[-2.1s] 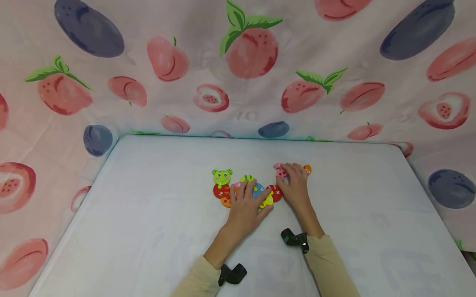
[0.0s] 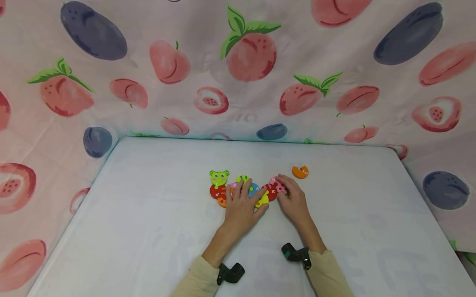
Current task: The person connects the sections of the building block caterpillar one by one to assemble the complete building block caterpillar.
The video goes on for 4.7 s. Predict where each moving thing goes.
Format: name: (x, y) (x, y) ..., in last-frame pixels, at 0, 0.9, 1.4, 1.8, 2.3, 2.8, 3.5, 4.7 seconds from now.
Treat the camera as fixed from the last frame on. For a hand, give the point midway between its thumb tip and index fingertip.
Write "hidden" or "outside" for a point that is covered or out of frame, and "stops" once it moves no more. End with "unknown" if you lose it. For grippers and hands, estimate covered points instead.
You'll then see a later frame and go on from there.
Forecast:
orange caterpillar tail block: (300, 172) (300, 172) (300, 172) (300, 172) (292, 183) (288, 195) stops
right hand: (279, 183) (280, 183) (299, 172) (299, 170) (291, 180) (286, 192) stops

